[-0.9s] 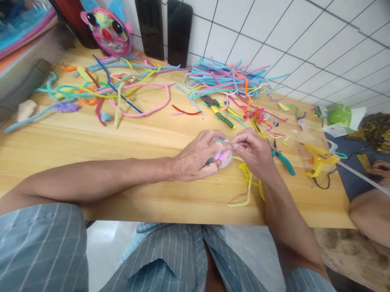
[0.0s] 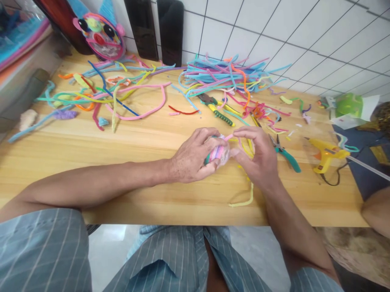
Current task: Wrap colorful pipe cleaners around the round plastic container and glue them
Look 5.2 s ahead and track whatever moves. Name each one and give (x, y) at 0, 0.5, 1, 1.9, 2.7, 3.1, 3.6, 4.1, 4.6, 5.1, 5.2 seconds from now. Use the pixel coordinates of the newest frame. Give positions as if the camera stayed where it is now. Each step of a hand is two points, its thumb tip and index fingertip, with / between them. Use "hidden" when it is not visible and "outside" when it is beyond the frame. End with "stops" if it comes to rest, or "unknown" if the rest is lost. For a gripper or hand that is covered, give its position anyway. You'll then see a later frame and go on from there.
left hand: (217, 162)/(227, 145) (215, 166)/(228, 151) (215, 167)/(229, 152) (219, 163)/(224, 148) (222, 150)/(222, 133) (216, 149)/(219, 135) (218, 143)/(219, 134) (214, 147)/(218, 137) (217, 144)/(217, 139) (217, 146)/(222, 132) (218, 144)/(223, 132)
right hand: (229, 148)/(230, 137) (223, 155)/(223, 143) (224, 155)/(224, 141) (217, 163)/(221, 141) (218, 159)/(218, 141) (217, 160)/(219, 136) (216, 160)/(218, 138) stops

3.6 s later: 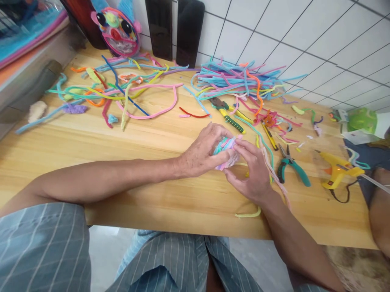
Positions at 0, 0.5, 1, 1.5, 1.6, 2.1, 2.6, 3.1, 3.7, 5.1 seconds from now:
left hand: (231, 151)/(232, 142) (226, 154)/(231, 144) (230, 152)/(230, 146) (230, 154)/(236, 140) (230, 152)/(236, 140) (231, 157)/(234, 140) (229, 162)/(236, 144) (228, 159)/(234, 142) (230, 160)/(233, 140) (226, 158)/(235, 134)
right hand: (225, 167)/(232, 146) (222, 169)/(233, 145) (222, 168)/(232, 145) (223, 167)/(233, 144) (223, 167)/(233, 144) (225, 167)/(233, 145) (241, 158)/(239, 146) (227, 167)/(236, 143) (222, 165)/(235, 142) (305, 175)/(315, 173)

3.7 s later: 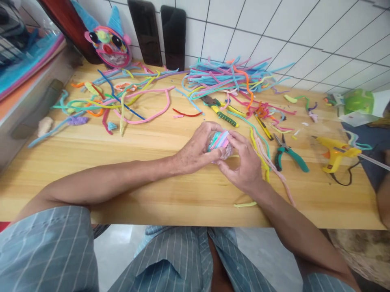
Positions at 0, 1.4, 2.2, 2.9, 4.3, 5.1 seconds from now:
round plastic container wrapped in pipe cleaners: (219, 144) (222, 141) (221, 142) (222, 141) (222, 138) (221, 136)
yellow hot glue gun: (338, 150) (338, 150) (338, 150) (338, 150) (338, 136) (260, 158)
left hand: (223, 152)/(224, 134) (220, 151)/(225, 128) (224, 156)/(222, 127) (223, 156)/(222, 127) (221, 151)/(219, 120) (220, 150)/(218, 120)
right hand: (218, 158)/(225, 135) (301, 162)/(312, 159) (219, 158)/(227, 131) (220, 158)/(228, 127) (315, 144)/(316, 143) (256, 158)/(246, 149)

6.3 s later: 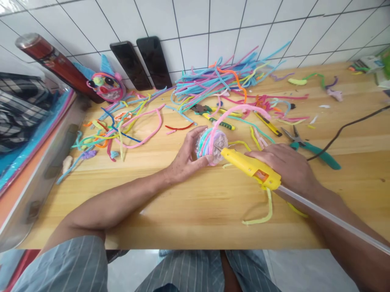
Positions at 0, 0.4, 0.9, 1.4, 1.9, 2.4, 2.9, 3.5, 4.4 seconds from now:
right hand: (256, 166)/(244, 158) (253, 165)/(242, 158) (252, 167)/(243, 157) (246, 165)/(241, 159) (253, 166)/(242, 158) (251, 168)/(243, 160) (254, 167)/(246, 159) (252, 167)/(244, 159) (250, 169)/(243, 159)

